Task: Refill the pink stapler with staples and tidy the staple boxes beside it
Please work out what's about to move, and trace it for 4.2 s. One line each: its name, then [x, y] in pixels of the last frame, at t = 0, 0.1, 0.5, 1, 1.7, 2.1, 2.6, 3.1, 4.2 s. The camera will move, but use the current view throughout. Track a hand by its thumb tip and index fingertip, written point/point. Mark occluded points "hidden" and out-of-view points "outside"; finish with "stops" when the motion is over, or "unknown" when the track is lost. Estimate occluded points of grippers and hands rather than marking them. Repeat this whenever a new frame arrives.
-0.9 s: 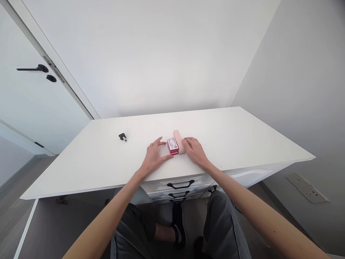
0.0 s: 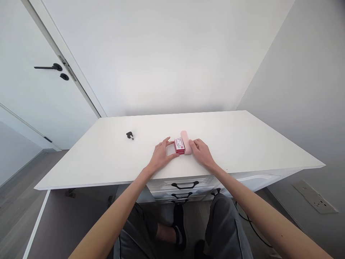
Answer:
small black staple remover: [130, 135] [130, 135] [130, 135] [137, 136] [164, 143] [167, 143] [175, 138] stops
left hand: [180, 155]/[173, 138] [180, 156]/[172, 138] [138, 139]/[131, 133] [140, 140]/[138, 134] [160, 141]/[159, 133] [166, 145]/[168, 142] [166, 143]/[176, 134] [166, 144]/[171, 130] [138, 147]/[138, 142]
right hand: [191, 140]/[192, 150] [191, 140]/[193, 150] [192, 139]/[194, 149] [191, 139]/[195, 149] [192, 138]/[194, 149] [192, 138]/[195, 149] [192, 139]/[194, 148] [192, 139]/[194, 148] [190, 144]/[188, 141]

